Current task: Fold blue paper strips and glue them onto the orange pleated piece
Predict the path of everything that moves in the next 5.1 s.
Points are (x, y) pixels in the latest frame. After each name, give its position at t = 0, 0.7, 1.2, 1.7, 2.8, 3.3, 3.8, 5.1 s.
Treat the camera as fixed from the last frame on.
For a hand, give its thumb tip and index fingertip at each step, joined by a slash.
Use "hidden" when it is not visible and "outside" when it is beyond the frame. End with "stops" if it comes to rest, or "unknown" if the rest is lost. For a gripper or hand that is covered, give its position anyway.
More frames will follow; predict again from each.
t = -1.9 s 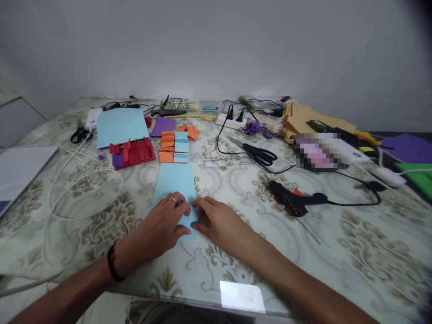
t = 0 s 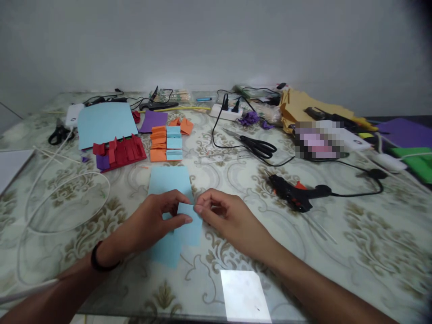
small folded light blue paper: (188, 223) (181, 210) (185, 208) (189, 203) (185, 206) (184, 213) (189, 222) (191, 202)
left hand: (189, 215)/(189, 208) (175, 193)/(170, 204) (184, 212)/(185, 209) (175, 207)/(186, 209) (186, 204)/(181, 208) (187, 206)/(184, 194) (189, 218)/(194, 200) (187, 215)/(182, 199)
right hand: (194, 206)/(196, 211) (204, 213)/(205, 213) (200, 212)/(199, 205) (202, 201)/(201, 187) (200, 201)/(203, 203) (198, 231)/(190, 218) (198, 239)/(197, 237) (196, 208)/(200, 201)

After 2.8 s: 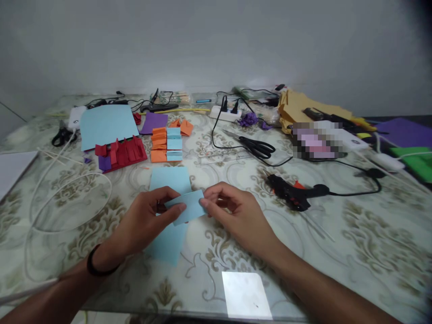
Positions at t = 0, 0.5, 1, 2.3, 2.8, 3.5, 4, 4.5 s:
small folded light blue paper: (186, 206) (183, 213) (187, 222) (190, 203) (189, 211) (188, 214) (189, 221) (191, 228)
left hand: (186, 203)/(181, 207) (187, 205)/(184, 193) (189, 216)/(194, 199) (187, 214)/(182, 198) (192, 219)/(186, 218) (195, 220)/(189, 227) (196, 227)/(194, 232) (196, 224)/(194, 235)
right hand: (200, 200)/(203, 202) (197, 229)/(189, 216) (198, 236)/(197, 234) (196, 207)/(199, 200) (191, 213)/(196, 218) (191, 215)/(201, 221) stops

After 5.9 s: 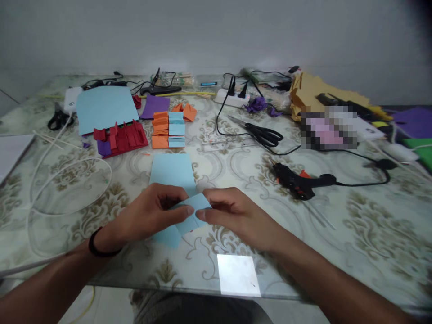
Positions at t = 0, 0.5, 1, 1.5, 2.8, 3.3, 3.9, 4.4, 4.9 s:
small folded light blue paper: (192, 213) (195, 212) (192, 217) (198, 196) (197, 196) (195, 192) (200, 197) (202, 213) (184, 201)
left hand: (196, 208)/(183, 220) (197, 206)/(184, 219) (191, 202)/(172, 216) (178, 193)/(197, 198) (192, 207)/(195, 211) (194, 201)/(193, 206) (191, 212)/(194, 213) (182, 180)/(190, 211) (180, 193)/(181, 183)
right hand: (194, 215)/(207, 226) (197, 210)/(202, 214) (196, 216)/(207, 213) (208, 192)/(210, 209) unknown

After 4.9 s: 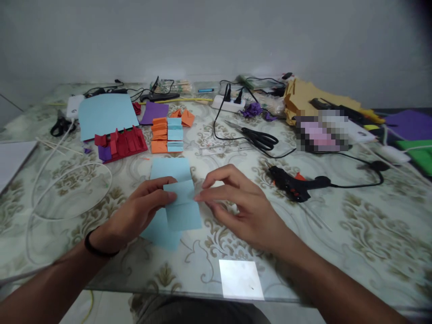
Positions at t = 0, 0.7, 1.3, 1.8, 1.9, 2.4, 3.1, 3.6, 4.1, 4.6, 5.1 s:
small folded light blue paper: (182, 204) (189, 198) (193, 205) (194, 205) (192, 203) (193, 206) (192, 205) (194, 209) (193, 212) (192, 211) (189, 204)
left hand: (177, 196)/(179, 187) (192, 204)/(190, 207) (194, 206)/(181, 216) (195, 212)/(191, 213) (194, 210)/(190, 211) (195, 212)/(187, 222) (192, 207)/(187, 211) (190, 212)/(194, 214) (189, 217)/(194, 219) (189, 209)/(188, 217) (189, 199)/(185, 209)
right hand: (213, 198)/(193, 200) (192, 227)/(194, 218) (192, 207)/(204, 197) (191, 205)/(196, 192) (192, 202)/(196, 198) (193, 201)/(204, 214) (195, 203)/(199, 210) (198, 209)/(199, 215) (196, 214)/(198, 216) (194, 210)/(197, 212) (189, 212)/(196, 218)

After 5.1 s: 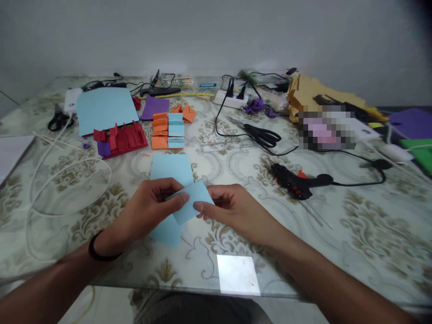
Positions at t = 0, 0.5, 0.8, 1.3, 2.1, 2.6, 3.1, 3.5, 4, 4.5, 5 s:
small folded light blue paper: (191, 201) (192, 199) (191, 196) (193, 196) (195, 199) (197, 210) (198, 201) (200, 208) (189, 199) (191, 213) (191, 216)
left hand: (191, 196)/(187, 205) (191, 193)/(181, 209) (189, 192)/(183, 204) (191, 194)/(186, 205) (191, 201)/(192, 208) (195, 207)/(193, 221) (187, 200)/(201, 202) (184, 201)/(197, 211) (196, 207)/(193, 207) (194, 210)/(192, 216) (195, 210)/(194, 216)
right hand: (191, 208)/(199, 214) (191, 204)/(205, 213) (192, 203)/(199, 210) (194, 200)/(203, 203) (196, 199)/(199, 204) (198, 204)/(199, 211) (207, 205)/(204, 189) (215, 191)/(217, 212) (203, 200)/(208, 211) (201, 212)/(210, 225) (198, 210)/(205, 221)

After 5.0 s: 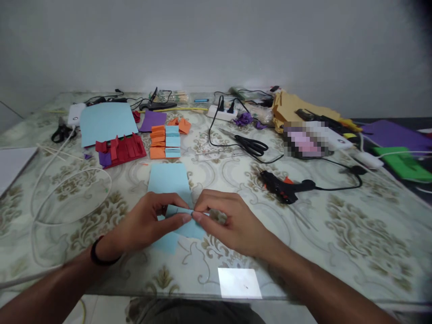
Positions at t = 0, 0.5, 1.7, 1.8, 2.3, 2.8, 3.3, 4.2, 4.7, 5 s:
small folded light blue paper: (186, 221) (188, 208) (175, 218) (172, 211) (192, 218) (192, 222) (203, 220) (193, 213) (190, 211) (189, 214)
left hand: (190, 215)/(189, 221) (187, 209)/(185, 217) (176, 207)/(172, 216) (174, 203)/(169, 215) (181, 209)/(184, 206) (181, 223)/(184, 225) (174, 217)/(175, 217) (188, 214)/(192, 219) (188, 211)/(187, 213) (189, 216)/(186, 221)
right hand: (193, 214)/(199, 224) (192, 206)/(195, 209) (207, 210)/(210, 207) (209, 203)/(211, 199) (194, 211)/(194, 209) (193, 224)/(191, 220) (201, 216)/(202, 212) (198, 214)/(197, 216) (199, 210)/(200, 209) (197, 210)/(200, 211)

